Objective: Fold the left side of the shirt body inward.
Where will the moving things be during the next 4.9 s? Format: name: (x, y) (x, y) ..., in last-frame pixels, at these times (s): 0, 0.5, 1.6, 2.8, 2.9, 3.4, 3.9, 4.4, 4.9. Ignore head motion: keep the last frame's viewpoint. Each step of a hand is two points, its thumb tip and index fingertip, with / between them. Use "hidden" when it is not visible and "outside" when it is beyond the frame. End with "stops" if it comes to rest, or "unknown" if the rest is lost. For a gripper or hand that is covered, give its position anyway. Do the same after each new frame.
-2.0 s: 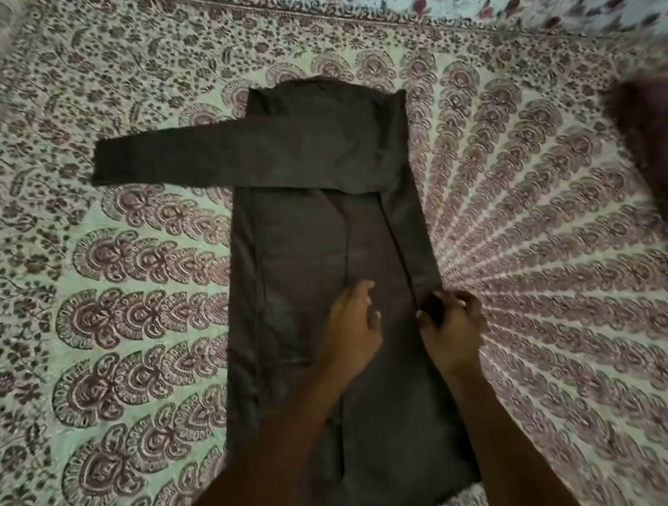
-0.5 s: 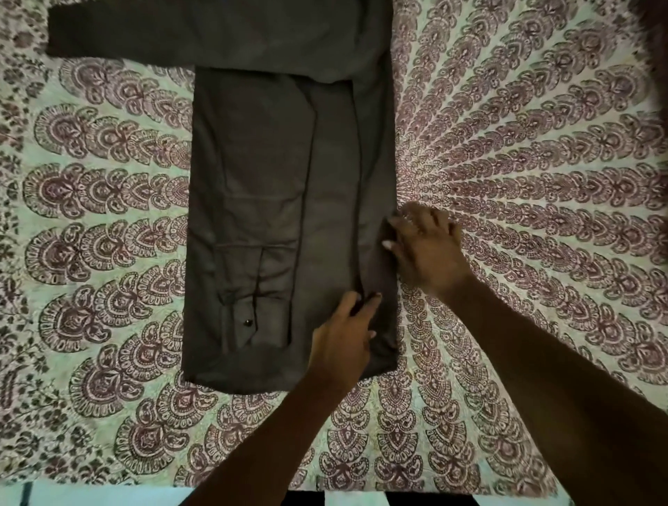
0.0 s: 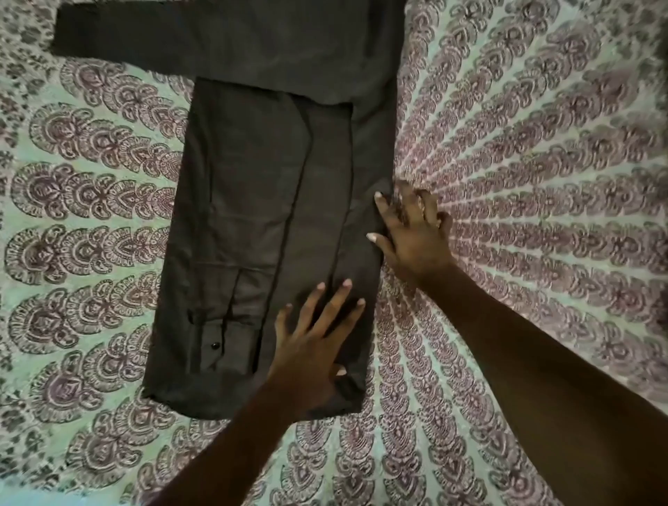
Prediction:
dark brown shirt: (287, 193) (289, 195) (292, 173) (286, 190) (288, 184) (287, 194) stops
left hand: (343, 375)/(356, 299) (360, 258)/(355, 214) (368, 208)/(362, 174) (367, 213)/(362, 178) stops
right hand: (373, 233)/(381, 198) (372, 195)/(368, 167) (392, 35)/(409, 8) (344, 17)/outside (352, 5)/outside (359, 57)/(350, 27) (359, 63)/(350, 27) (375, 66)/(373, 36) (378, 118)/(382, 81)

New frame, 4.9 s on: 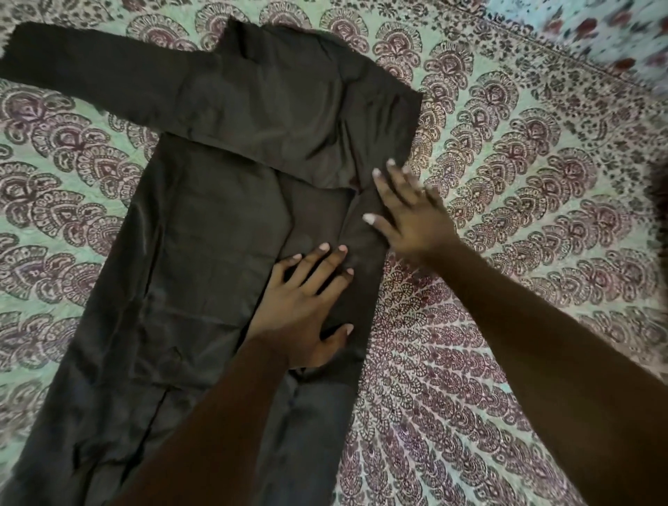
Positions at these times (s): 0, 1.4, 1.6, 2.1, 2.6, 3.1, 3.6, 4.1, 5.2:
dark brown shirt: (248, 266) (248, 266) (248, 266) (248, 266) (248, 266) (309, 272) (298, 271) (275, 277) (251, 268)
left hand: (347, 328)/(345, 274) outside outside/(264, 483) outside (115, 292)/(109, 245) (90, 238)/(73, 189) (79, 228)/(75, 191) (296, 173)/(278, 124) (300, 311)/(303, 289)
right hand: (371, 214)/(380, 174) (318, 413)/(338, 350) outside/(297, 457) outside (175, 329)/(185, 299) (89, 112)/(93, 74) (129, 76)/(120, 65) (378, 158)/(378, 139) (376, 419)/(379, 405)

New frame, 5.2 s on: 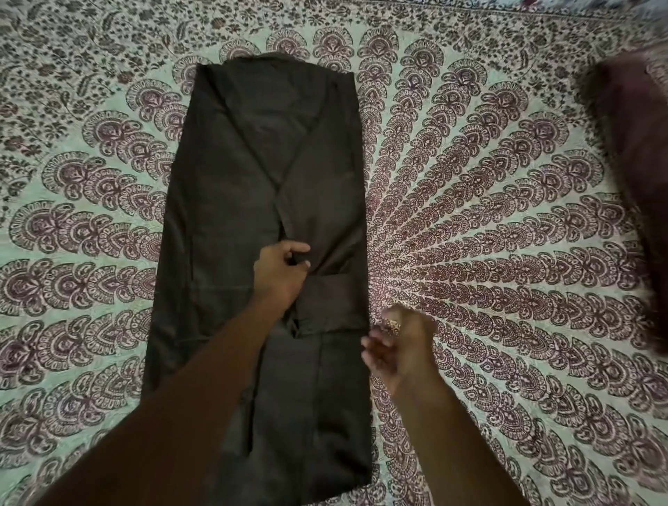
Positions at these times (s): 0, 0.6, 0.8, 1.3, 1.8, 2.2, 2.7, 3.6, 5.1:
dark brown shirt: (266, 256) (269, 258) (265, 265) (265, 277) (260, 273) (262, 272) (262, 267) (270, 257) (255, 263)
left hand: (307, 263)/(305, 247) (291, 269)/(288, 239) (281, 274)/(279, 245) (268, 332)/(273, 307) (275, 354)/(256, 295) (281, 371)/(267, 318) (269, 352)/(260, 309) (276, 249)/(276, 235) (246, 315)/(244, 307)
right hand: (380, 317)/(383, 312) (326, 333)/(331, 315) (339, 365)/(327, 357) (317, 405)/(306, 389) (329, 405)/(314, 379) (327, 403)/(318, 391) (314, 280)/(340, 253) (303, 106)/(328, 88) (304, 291)/(343, 245)

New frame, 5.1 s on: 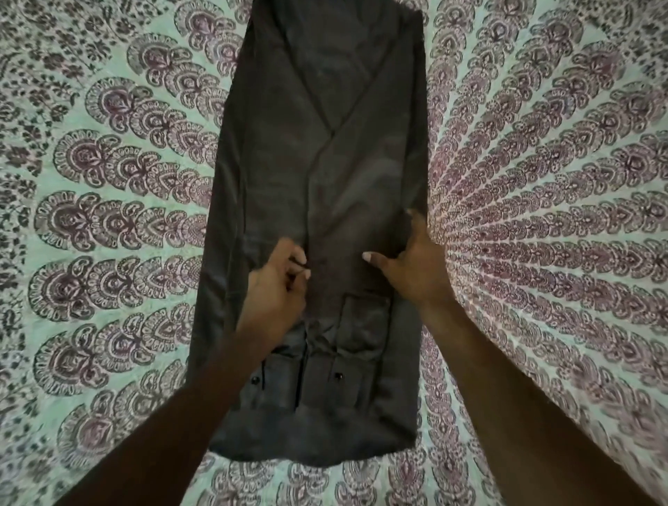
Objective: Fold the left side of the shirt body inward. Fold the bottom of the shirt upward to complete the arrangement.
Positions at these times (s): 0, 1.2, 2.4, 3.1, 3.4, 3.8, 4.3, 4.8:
dark brown shirt: (315, 219) (318, 233) (318, 233) (316, 233) (305, 220) (324, 164) (323, 153) (323, 146)
left hand: (302, 272)/(304, 265) (331, 388)/(320, 298) (323, 386)/(332, 334) (207, 392)/(237, 373) (205, 333)/(236, 330) (240, 194)/(242, 203) (215, 172)/(213, 181) (283, 223)/(275, 178)
right hand: (363, 255)/(406, 211) (349, 310)/(356, 271) (375, 405)/(370, 360) (398, 421)/(361, 396) (391, 377)/(365, 357) (397, 212)/(393, 206) (413, 177)/(417, 172) (322, 237)/(331, 204)

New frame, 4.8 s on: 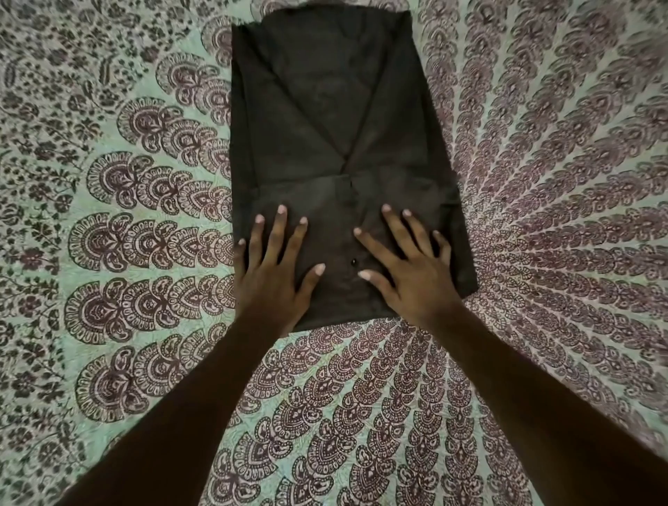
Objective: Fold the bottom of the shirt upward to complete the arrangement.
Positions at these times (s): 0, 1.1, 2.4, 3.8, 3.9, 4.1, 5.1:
dark brown shirt: (342, 177) (342, 177) (335, 79) (331, 74) (330, 73) (334, 51) (197, 26)
left hand: (320, 265)/(301, 221) (314, 263)/(292, 215) (202, 64)/(207, 61) (275, 99)/(219, 94) (274, 99)/(226, 105) (289, 73)/(276, 67) (138, 150)/(169, 147)
right hand: (365, 271)/(363, 233) (417, 232)/(441, 185) (468, 89)/(446, 54) (334, 74)/(324, 47) (317, 80)/(313, 76) outside/(298, 49) outside

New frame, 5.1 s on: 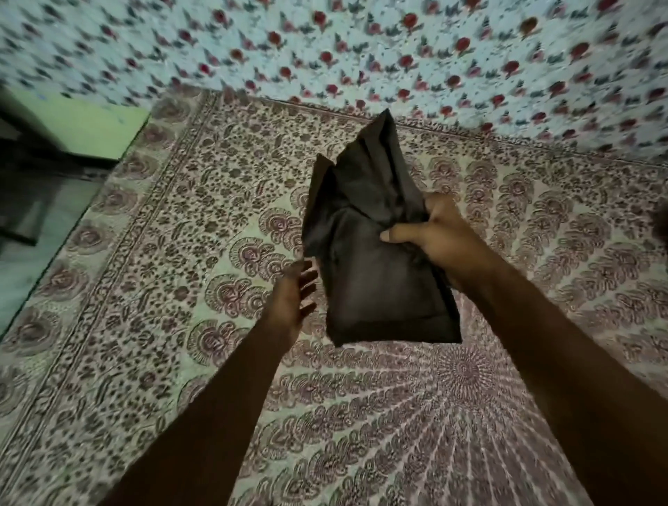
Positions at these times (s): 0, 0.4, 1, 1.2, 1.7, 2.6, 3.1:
dark brown shirt: (376, 245) (109, 397) outside (1, 454) (57, 440) (43, 448) (41, 448)
right hand: (384, 241)/(376, 222) (108, 390)/(91, 360) outside (71, 431)/(54, 407) (96, 482)/(142, 439) (116, 395)/(151, 390) (147, 394)/(158, 395)

